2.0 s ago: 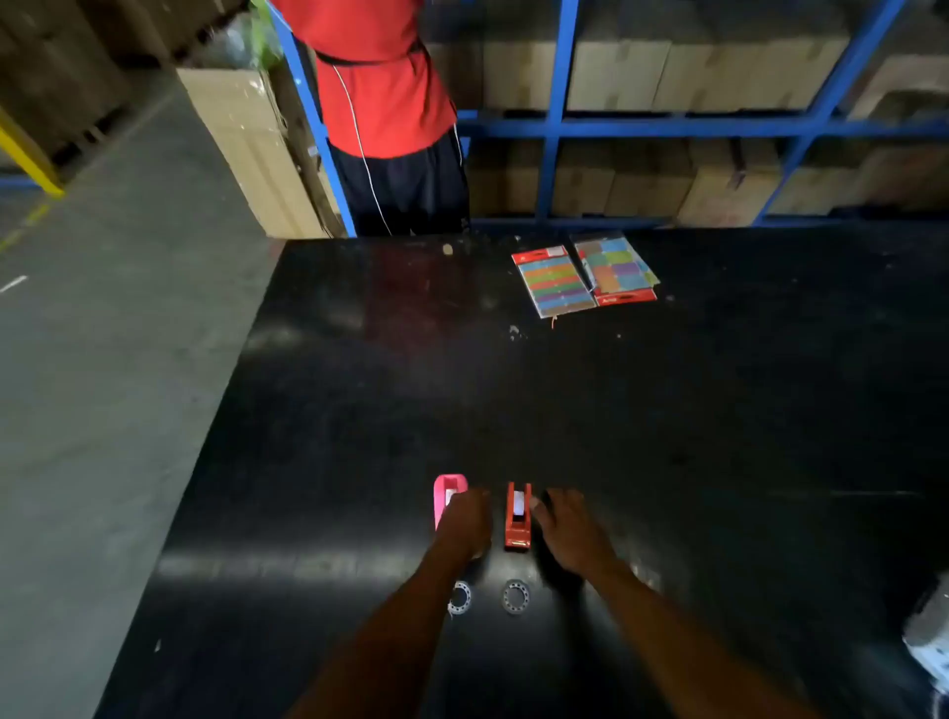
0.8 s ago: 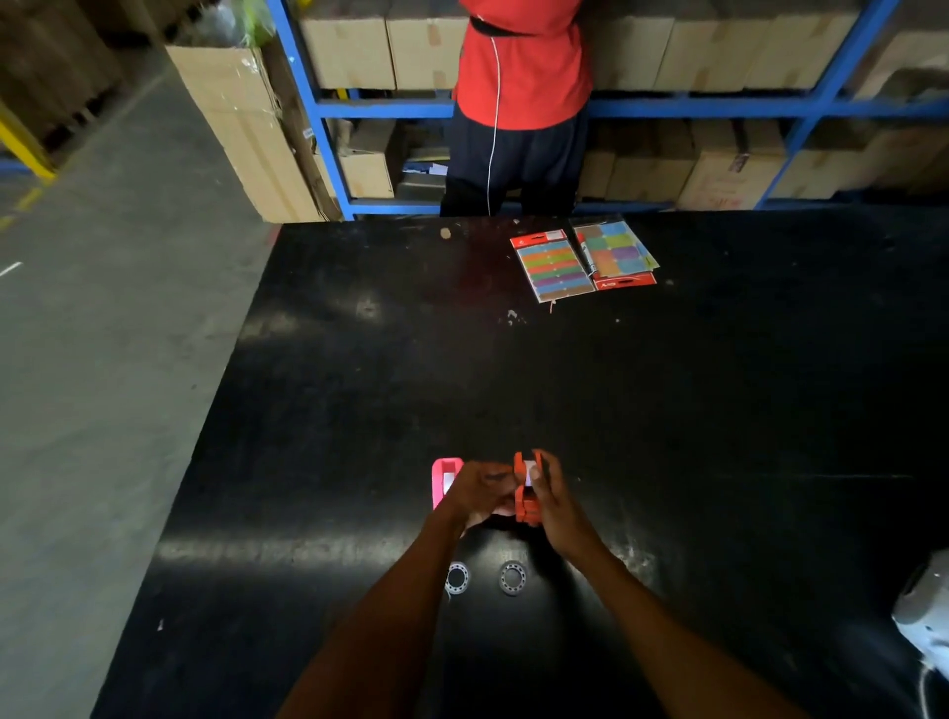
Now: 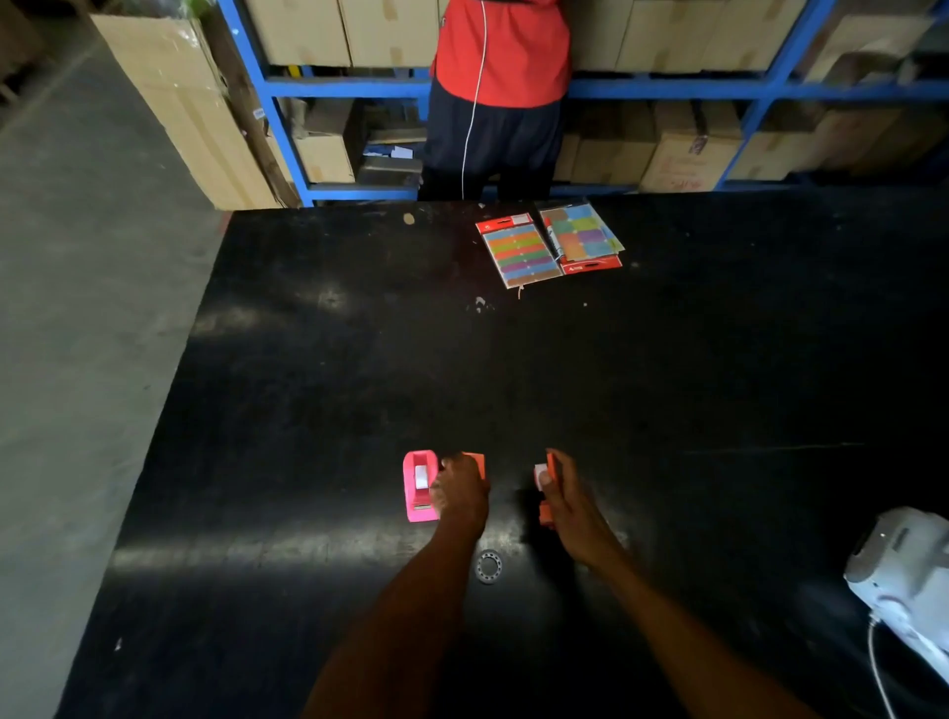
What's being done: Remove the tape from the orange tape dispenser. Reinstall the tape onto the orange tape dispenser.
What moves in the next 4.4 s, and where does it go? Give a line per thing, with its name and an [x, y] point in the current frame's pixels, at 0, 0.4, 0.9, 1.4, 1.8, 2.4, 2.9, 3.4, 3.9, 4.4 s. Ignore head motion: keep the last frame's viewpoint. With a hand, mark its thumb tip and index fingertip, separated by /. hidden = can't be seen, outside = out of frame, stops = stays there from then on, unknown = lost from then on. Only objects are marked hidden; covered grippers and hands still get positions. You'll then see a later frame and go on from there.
orange tape dispenser body: [549, 492] [538, 496] [560, 494] [586, 501] [549, 517] [523, 562] [524, 549] [526, 504] [536, 493] [531, 473]
orange dispenser side piece: [474, 464] [473, 473] [472, 488] [472, 488] [472, 488] [472, 488] [472, 488] [476, 482] [494, 474] [515, 465]
small clear tape roll: [541, 476] [533, 476] [538, 474] [532, 529] stops
small clear tape roll: [488, 566] [488, 566] [488, 566] [488, 568] [489, 570] [498, 546] [511, 518] [525, 477] [537, 469] [534, 452]
left hand: [483, 482]/[465, 472] [489, 463]/[487, 455] [529, 492]/[526, 473] [536, 537]/[531, 516] [504, 586]/[487, 540] [511, 578]/[499, 540] [520, 543]/[514, 511] [479, 474]/[474, 462] [479, 487]/[474, 445] [525, 463]/[518, 429]
right hand: [541, 468]/[544, 446] [538, 469]/[537, 454] [568, 471]/[559, 455] [595, 475]/[591, 456] [556, 494]/[549, 476] [521, 543]/[514, 515] [524, 513]/[510, 498] [535, 481]/[522, 464] [541, 467]/[535, 447] [545, 446]/[533, 431]

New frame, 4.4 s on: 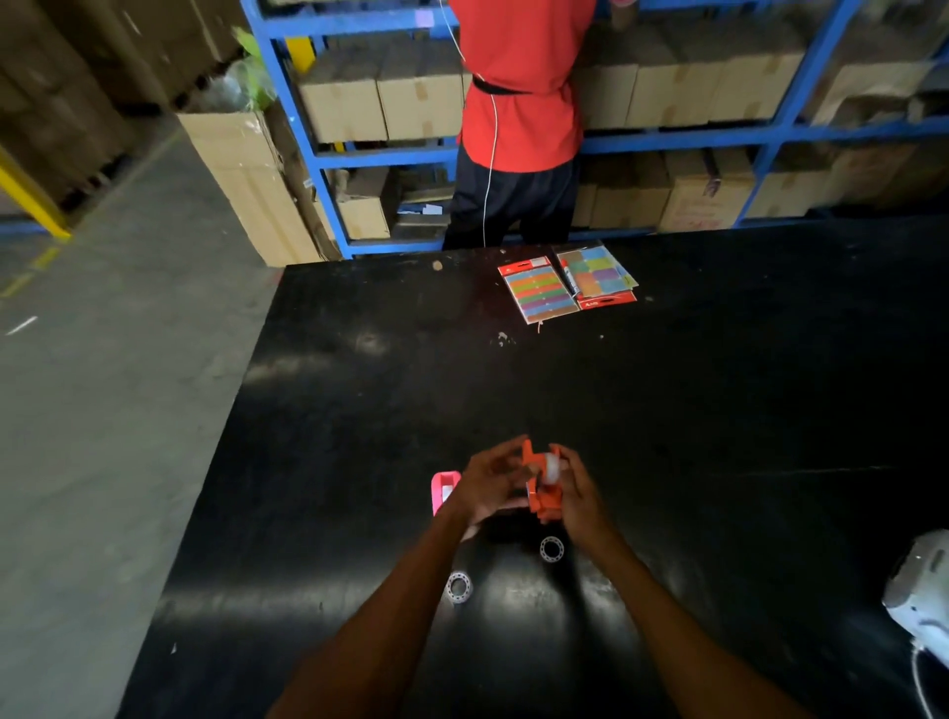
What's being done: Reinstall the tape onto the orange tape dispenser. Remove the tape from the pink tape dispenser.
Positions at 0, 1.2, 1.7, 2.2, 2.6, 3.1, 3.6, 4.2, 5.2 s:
orange tape dispenser body: [549, 488] [528, 487] [526, 493] [527, 484] [521, 492] [517, 508] [519, 509] [524, 491] [524, 491]
orange dispenser side piece: [531, 474] [514, 500] [512, 510] [513, 501] [508, 504] [503, 497] [502, 495] hidden hidden
small clear tape roll: [552, 468] [526, 475] [524, 482] [527, 474] [523, 482] [515, 491] [516, 492] hidden hidden
left hand: [540, 474]/[534, 444] [535, 489]/[530, 457] [534, 499]/[534, 470] [527, 491]/[508, 456] [514, 494]/[517, 484] [508, 513]/[517, 504] [516, 506]/[524, 497] [441, 535]/[433, 472] [424, 506]/[429, 493]
right hand: [560, 461]/[550, 449] [536, 463]/[521, 447] [534, 468]/[519, 453] [535, 464]/[521, 444] [535, 484]/[529, 462] [526, 492]/[518, 481] [529, 492]/[519, 482] [447, 502]/[447, 475] [436, 512]/[439, 492]

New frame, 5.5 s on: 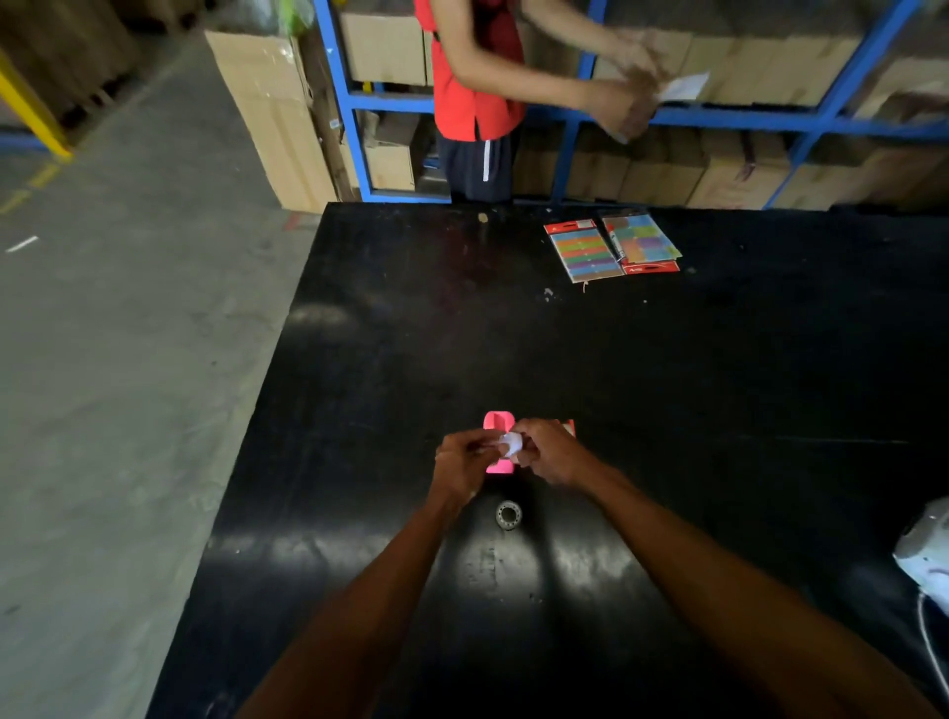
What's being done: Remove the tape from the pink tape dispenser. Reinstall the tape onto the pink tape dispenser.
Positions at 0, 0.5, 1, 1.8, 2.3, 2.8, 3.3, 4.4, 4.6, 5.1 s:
small clear tape roll: [512, 443] [542, 513] [542, 517] stops
small clear tape roll: [509, 514] [509, 514] [503, 517] [500, 463] [500, 457] [508, 437] [502, 426] stops
left hand: [503, 450]/[499, 439] [490, 465]/[487, 459] [480, 468]/[482, 463] [483, 469]/[487, 463] [486, 467]/[486, 461] [477, 455]/[483, 450] [488, 434]/[481, 409] [490, 436]/[493, 413] stops
right hand: [515, 453]/[512, 446] [545, 521]/[544, 514] [515, 525]/[494, 494] [499, 482]/[498, 449] [500, 474]/[495, 444] [510, 450]/[508, 429] [501, 432]/[501, 415] [505, 423]/[503, 426] [504, 442]/[506, 446] [502, 468]/[502, 466]

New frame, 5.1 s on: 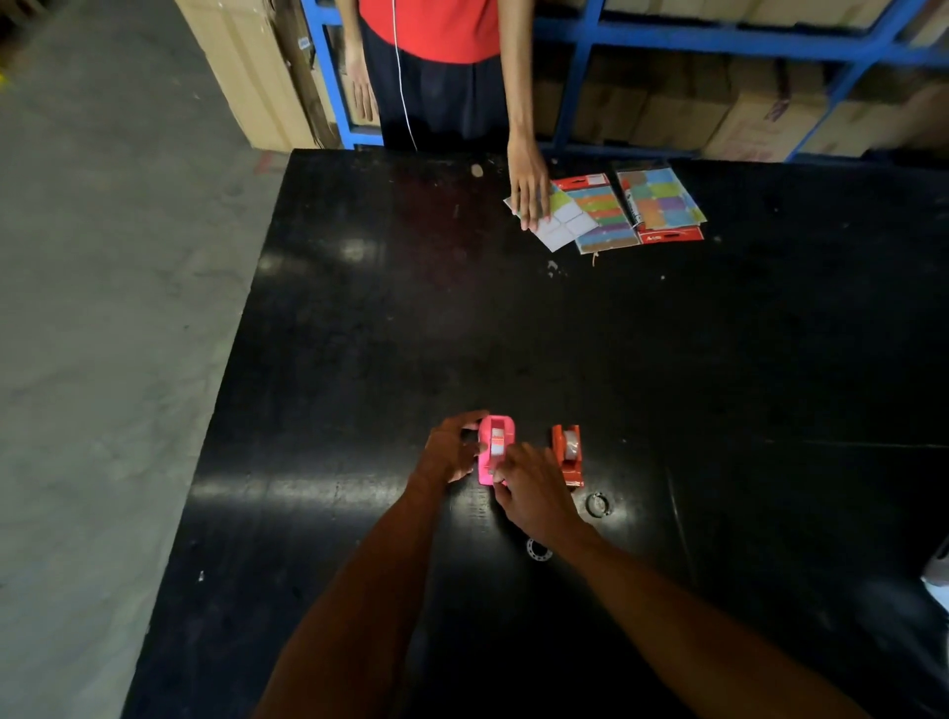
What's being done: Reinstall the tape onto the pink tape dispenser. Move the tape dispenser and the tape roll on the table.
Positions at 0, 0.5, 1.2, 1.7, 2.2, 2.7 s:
small clear tape roll: [598, 506] [598, 506] [601, 504] [584, 536] [457, 457] hidden
small clear tape roll: [538, 550] [539, 550] [539, 550] [520, 545] [402, 455] [420, 451]
left hand: [482, 450]/[486, 421] [486, 450]/[485, 420] [545, 529]/[542, 506] [537, 555]/[530, 539] [409, 472]/[400, 447] [416, 455]/[417, 437]
right hand: [497, 487]/[498, 483] [506, 489]/[499, 479] [610, 514]/[616, 486] [586, 547]/[582, 526] [466, 470]/[459, 446] [450, 451]/[445, 435]

